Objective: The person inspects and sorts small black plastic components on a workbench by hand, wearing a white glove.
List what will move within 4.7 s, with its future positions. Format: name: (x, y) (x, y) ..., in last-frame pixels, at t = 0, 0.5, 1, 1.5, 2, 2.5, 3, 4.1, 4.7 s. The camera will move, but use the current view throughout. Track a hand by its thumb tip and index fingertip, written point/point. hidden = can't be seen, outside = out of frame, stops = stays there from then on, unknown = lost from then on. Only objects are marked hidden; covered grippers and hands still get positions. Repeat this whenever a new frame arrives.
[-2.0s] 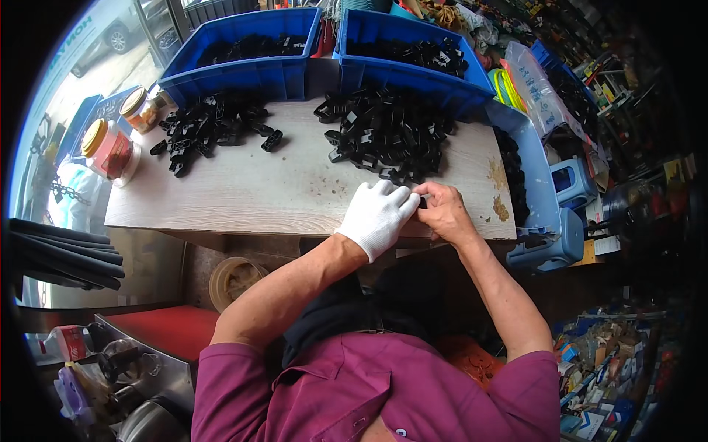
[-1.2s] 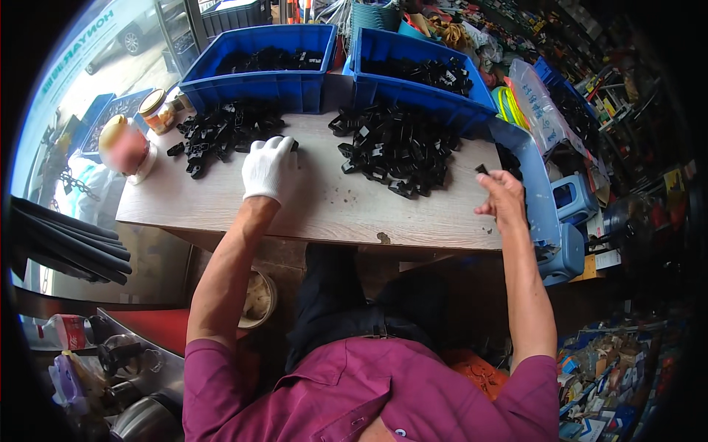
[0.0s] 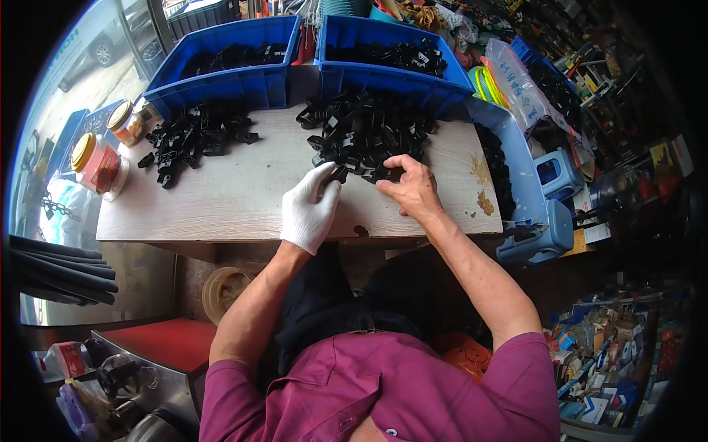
small black plastic insert: (336, 175) (341, 171) (393, 177) (388, 183) hidden hidden hidden hidden hidden
black plastic shell: (389, 173) (392, 177) (399, 185) (395, 182) (414, 197) hidden hidden hidden hidden
small black plastic insert: (250, 137) (250, 137) (250, 137) (250, 137) (250, 137) (268, 147) (276, 151) (311, 155) (317, 157)
black plastic shell: hidden hidden hidden hidden hidden (394, 183) (394, 183) (397, 200) (380, 182)
left hand: (336, 183)/(331, 163) (338, 181)/(333, 163) (385, 177)/(386, 161) (371, 193)/(379, 180) (395, 208)/(405, 197) (270, 156)/(274, 143) (267, 151)/(262, 148) (383, 200)/(384, 192) (307, 167)/(310, 155)
right hand: (380, 183)/(386, 172) (381, 183)/(385, 181) (391, 189)/(394, 189) (385, 197)/(380, 178) (408, 208)/(407, 193) (428, 194)/(435, 191) (399, 184)/(406, 177) (393, 190)/(396, 202) (382, 195)/(387, 185)

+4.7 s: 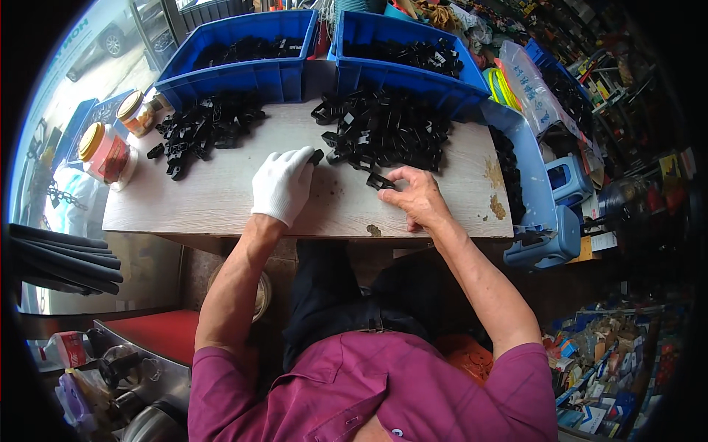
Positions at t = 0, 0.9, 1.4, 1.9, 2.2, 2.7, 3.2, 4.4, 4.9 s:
black plastic shell: (381, 182) (440, 195) (429, 199) hidden hidden hidden hidden hidden hidden
small black plastic insert: hidden hidden hidden (269, 165) (304, 167) (303, 160) (314, 172) hidden hidden
black plastic shell: hidden hidden hidden hidden (422, 174) (422, 174) (426, 175) (420, 210) (414, 205)
left hand: (307, 167)/(310, 155) (419, 201)/(434, 189) (321, 150)/(315, 128) (279, 181)/(278, 175) (305, 185)/(307, 182) (301, 162)/(298, 158) (308, 180)/(308, 171) (397, 219)/(412, 205) (318, 155)/(316, 137)
right hand: (382, 195)/(387, 185) (435, 204)/(430, 189) (429, 209)/(435, 203) (503, 162)/(506, 166) (437, 177)/(446, 178) (434, 180)/(442, 177) (441, 176)/(448, 178) (415, 219)/(410, 207) (415, 213)/(421, 209)

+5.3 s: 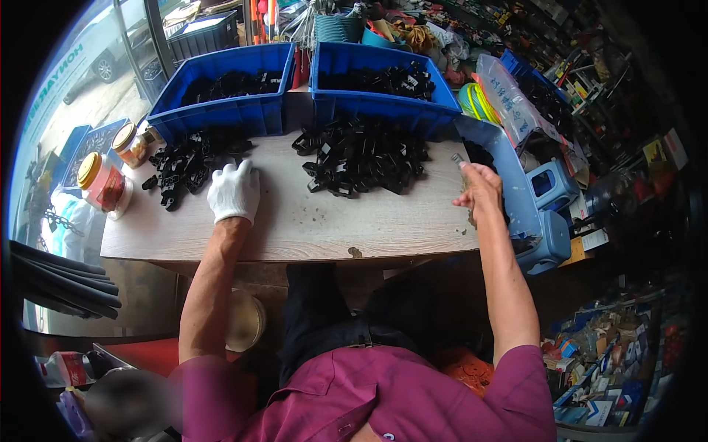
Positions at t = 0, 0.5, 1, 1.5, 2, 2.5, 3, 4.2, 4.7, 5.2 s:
small black plastic insert: hidden (288, 193) (303, 193) (310, 199) (375, 215) hidden hidden hidden hidden hidden
black plastic shell: hidden hidden (419, 177) (425, 181) (388, 218) (399, 218) (392, 218) (422, 193) hidden hidden
small black plastic insert: hidden hidden hidden hidden hidden hidden hidden (234, 174) (258, 185) (274, 192)
left hand: (253, 173)/(248, 166) (277, 203)/(284, 195) (296, 201)/(299, 194) (305, 208)/(307, 192) (363, 218)/(370, 205) (381, 223)/(394, 214) (373, 222)/(381, 207) (228, 178)/(225, 166) (250, 187)/(248, 186) (264, 202)/(269, 186)
right hand: (461, 162)/(464, 167) (418, 171)/(430, 173) (426, 178)/(431, 181) (423, 189)/(431, 184) (388, 228)/(391, 218) (394, 227)/(393, 218) (395, 227)/(395, 217) (421, 199)/(427, 198) (427, 173)/(431, 180) (402, 178)/(407, 182)

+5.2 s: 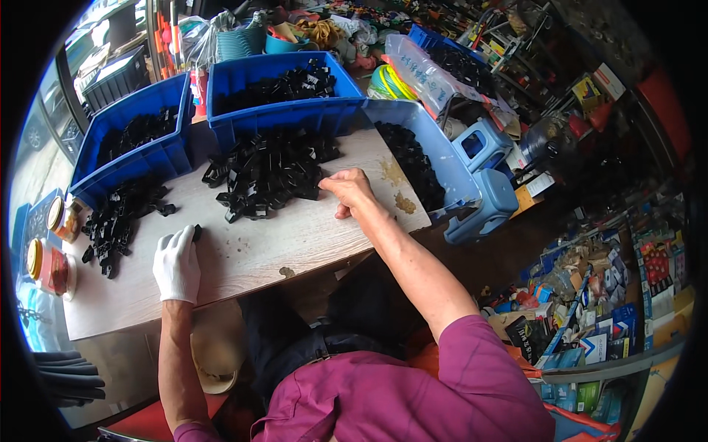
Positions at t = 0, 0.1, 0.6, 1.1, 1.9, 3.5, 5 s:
small black plastic insert: (197, 232) (196, 233) (198, 231) (221, 227) (270, 216) hidden hidden
black plastic shell: (310, 192) (310, 192) (311, 189) (332, 178) (282, 218) (274, 234) hidden
small black plastic insert: (166, 209) (166, 209) (166, 209) (166, 209) (166, 209) (166, 209) (193, 232)
left hand: (191, 244)/(191, 227) (192, 246)/(192, 228) (196, 241)/(192, 235) (215, 237)/(214, 222) (264, 224)/(262, 209) (235, 227)/(228, 210) (196, 242)/(190, 223)
right hand: (319, 181)/(326, 184) (320, 181)/(327, 182) (319, 176)/(325, 179) (335, 180)/(335, 186) (284, 232)/(280, 219) (283, 245)/(284, 231) (312, 203)/(317, 204)

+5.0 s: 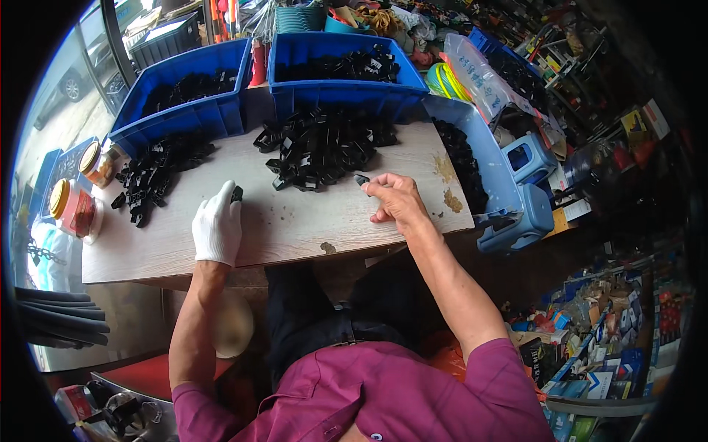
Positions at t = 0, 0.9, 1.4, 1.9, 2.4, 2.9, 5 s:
small black plastic insert: (237, 193) (310, 204) hidden hidden hidden hidden hidden
black plastic shell: (362, 180) (323, 199) (322, 202) (318, 201) (315, 199) (318, 197) hidden
small black plastic insert: hidden hidden hidden hidden hidden (196, 190) (246, 196)
left hand: (237, 204)/(234, 184) (309, 206)/(316, 192) (304, 213)/(314, 201) (308, 223)/(314, 203) (144, 205)/(141, 187) (178, 194)/(179, 172) (242, 195)/(240, 182)
right hand: (362, 184)/(367, 187) (324, 213)/(320, 199) (324, 213)/(319, 199) (324, 213)/(316, 197) (315, 210)/(321, 198) (317, 208)/(326, 199) (375, 156)/(376, 163)

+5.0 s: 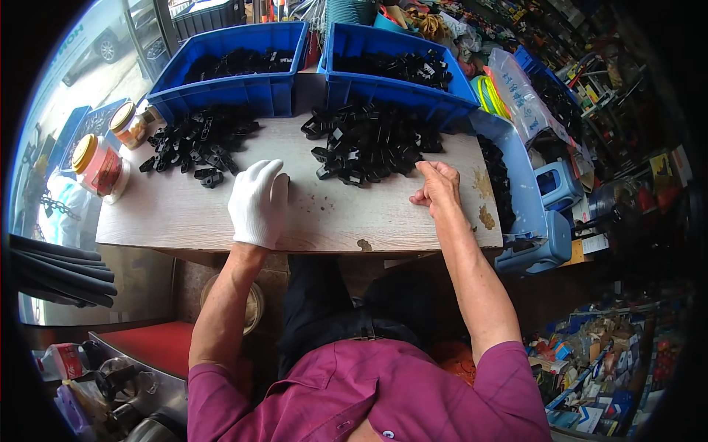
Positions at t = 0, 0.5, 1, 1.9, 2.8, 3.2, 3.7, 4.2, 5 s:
small black plastic insert: (287, 180) (282, 187) (282, 187) (282, 187) (282, 187) (282, 187) (282, 187) (288, 189) (301, 186)
black plastic shell: hidden (402, 188) (391, 184) (389, 185) (382, 188) (389, 193) (386, 196) (381, 193) (375, 196)
left hand: (283, 178)/(283, 164) (388, 188)/(399, 174) (379, 183)/(386, 171) (384, 185)/(383, 181) (374, 190)/(374, 178) (370, 185)/(372, 174) (363, 192)/(366, 176) (273, 190)/(286, 179) (294, 191)/(293, 177)
right hand: (418, 160)/(418, 167) (411, 186)/(408, 197) (394, 188)/(394, 185) (399, 187)/(394, 190) (383, 190)/(381, 198) (382, 197)/(381, 185) (381, 199)/(381, 188) (377, 195)/(378, 191) (370, 202)/(373, 196)

